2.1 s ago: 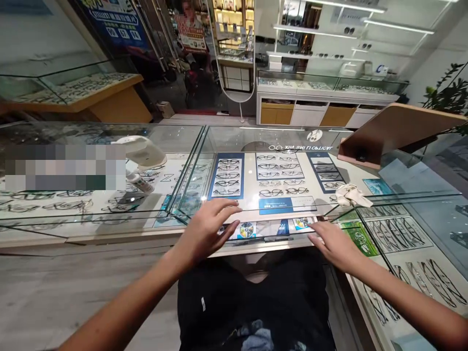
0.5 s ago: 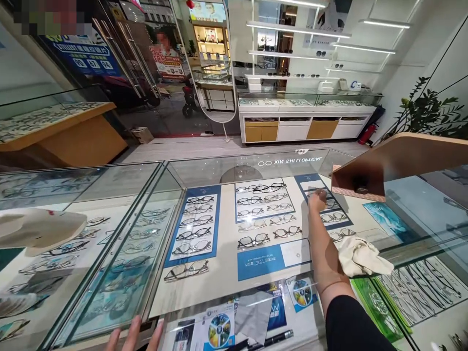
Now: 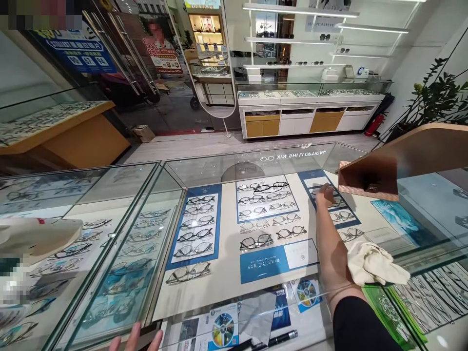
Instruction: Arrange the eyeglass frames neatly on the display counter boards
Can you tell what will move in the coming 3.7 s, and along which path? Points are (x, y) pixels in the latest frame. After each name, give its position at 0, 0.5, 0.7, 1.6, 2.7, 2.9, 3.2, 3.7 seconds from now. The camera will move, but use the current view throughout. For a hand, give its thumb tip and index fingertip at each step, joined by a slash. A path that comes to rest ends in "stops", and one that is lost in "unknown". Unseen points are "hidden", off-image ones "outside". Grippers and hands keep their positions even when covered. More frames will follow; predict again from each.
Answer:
black eyeglass frames: (325, 189) (275, 185) (257, 203) (234, 308) (276, 175) (276, 175) (279, 175) (277, 170)
right hand: (328, 184)/(325, 188) (280, 187)/(279, 184) (250, 216)/(249, 209) outside (283, 188)/(274, 189) (281, 188)/(274, 189) (284, 188)/(277, 192) outside

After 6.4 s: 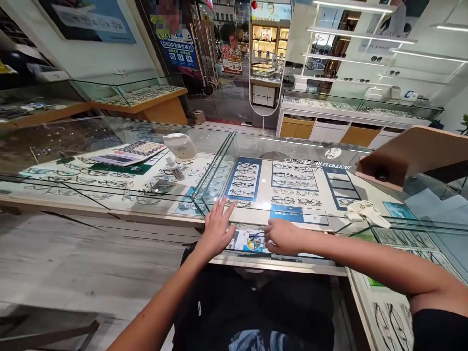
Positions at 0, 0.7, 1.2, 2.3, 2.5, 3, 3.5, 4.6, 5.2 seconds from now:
dark thin-rimmed eyeglass frames: (257, 238) (314, 183) (306, 179) (307, 171) stops
thin metal eyeglass frames: (346, 203) (346, 203) (346, 203) (346, 203) (346, 203) (351, 200) (349, 198) (317, 198) (309, 184)
left hand: (230, 223)/(235, 202) (231, 223)/(235, 203) (230, 224)/(236, 203) (301, 243)/(305, 244) (328, 229)/(334, 225) (344, 204)/(350, 204) (349, 202)/(352, 201) (330, 211)/(321, 211) (314, 190)/(312, 188)
right hand: (266, 245)/(270, 250) (319, 176)/(317, 177) (315, 169)/(314, 173) (373, 210)/(369, 208) (383, 213)/(382, 210) (373, 210)/(376, 207) (373, 210)/(376, 204) (375, 212)/(378, 208) (375, 212)/(378, 208)

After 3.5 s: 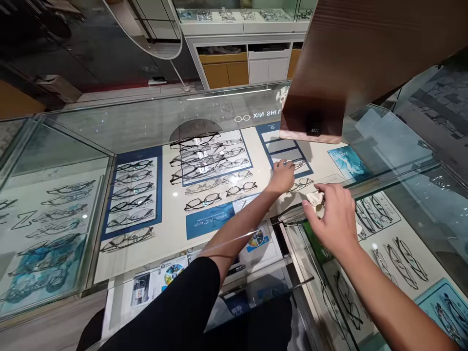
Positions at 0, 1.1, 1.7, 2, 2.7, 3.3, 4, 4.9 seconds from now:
thin metal eyeglass frames: (292, 165) (181, 260) (213, 188) (215, 185) stops
brown thin-rimmed eyeglass frames: (302, 184) (302, 184) (302, 184) (302, 184) (302, 184) (299, 185) (295, 173) (235, 267)
left hand: (291, 174)/(295, 169) outside/(177, 305) (207, 210)/(212, 198) (208, 210)/(212, 198) (255, 273)/(244, 286) (295, 195)/(302, 188) (288, 190)/(292, 182) (217, 342)/(224, 290)

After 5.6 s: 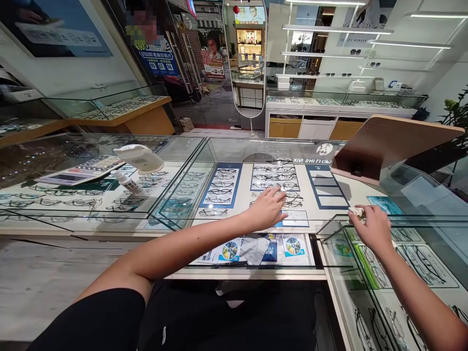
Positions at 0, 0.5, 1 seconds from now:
left hand: (289, 216)/(286, 203) (283, 225)/(283, 208) (219, 231)/(218, 214)
right hand: (351, 211)/(355, 209) (352, 212)/(356, 209) (300, 240)/(295, 235)

